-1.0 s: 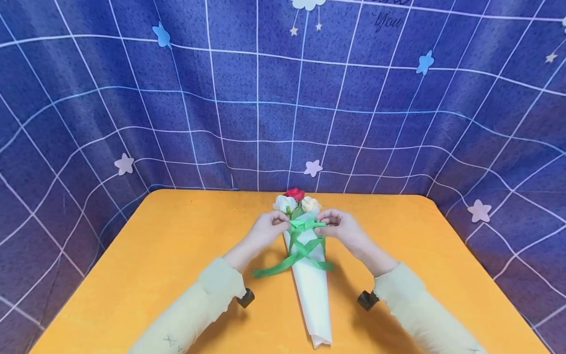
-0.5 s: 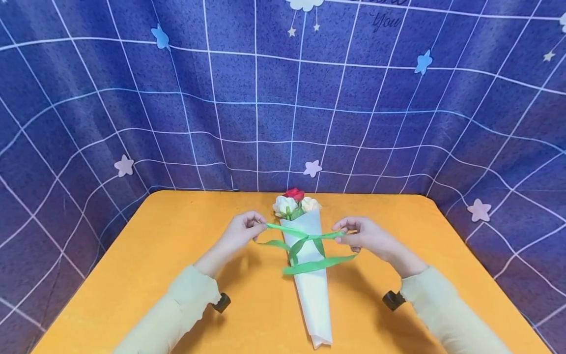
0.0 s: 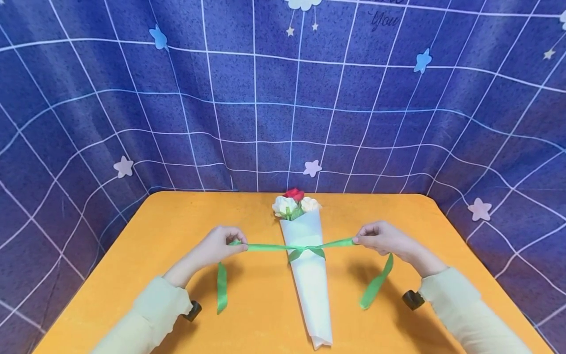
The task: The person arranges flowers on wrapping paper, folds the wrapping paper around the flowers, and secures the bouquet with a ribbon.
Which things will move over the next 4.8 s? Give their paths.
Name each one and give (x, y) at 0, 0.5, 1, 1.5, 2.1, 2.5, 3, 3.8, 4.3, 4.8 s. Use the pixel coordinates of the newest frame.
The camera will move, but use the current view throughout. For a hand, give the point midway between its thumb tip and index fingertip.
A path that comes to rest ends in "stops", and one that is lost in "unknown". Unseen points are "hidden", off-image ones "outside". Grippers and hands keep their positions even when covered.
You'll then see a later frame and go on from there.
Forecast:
left hand: (241, 247) (219, 250) (201, 251) (194, 246) (231, 247) (262, 256) (262, 260) (273, 242) (282, 228) (288, 226)
right hand: (350, 243) (366, 247) (377, 251) (384, 251) (354, 243) (323, 253) (331, 263) (324, 247) (313, 225) (306, 209)

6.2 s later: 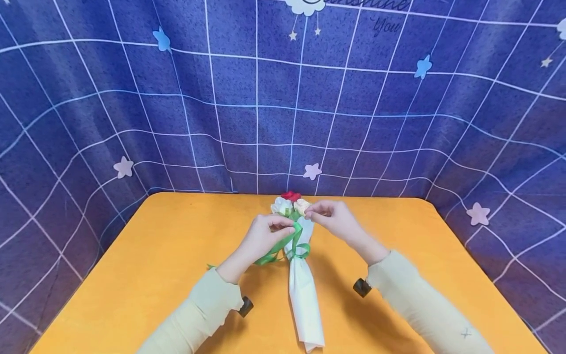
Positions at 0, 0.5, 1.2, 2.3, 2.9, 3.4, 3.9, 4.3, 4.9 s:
left hand: (290, 228) (291, 228) (270, 234) (262, 241) (252, 228) (274, 252) (304, 281) (302, 253) (288, 228)
right hand: (300, 214) (297, 229) (297, 231) (294, 231) (297, 224) (296, 218) (296, 218) (295, 218) (294, 224)

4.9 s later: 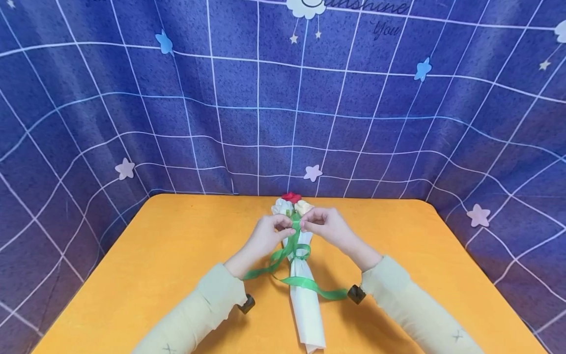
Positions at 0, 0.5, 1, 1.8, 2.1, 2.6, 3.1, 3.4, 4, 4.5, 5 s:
left hand: (289, 228) (286, 230) (285, 230) (284, 229) (284, 229) (287, 230) (288, 230) (288, 230) (288, 230) (282, 235) (273, 238)
right hand: (295, 225) (302, 279) (331, 276) (369, 254) (359, 249) (304, 251) (295, 259) (295, 259) (295, 258) (307, 248) (317, 260)

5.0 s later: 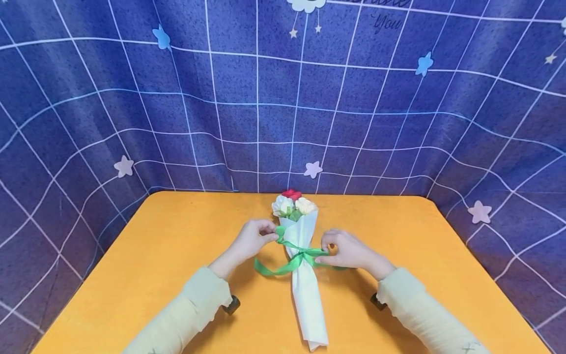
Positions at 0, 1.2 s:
left hand: (272, 236) (252, 244)
right hand: (317, 258) (329, 250)

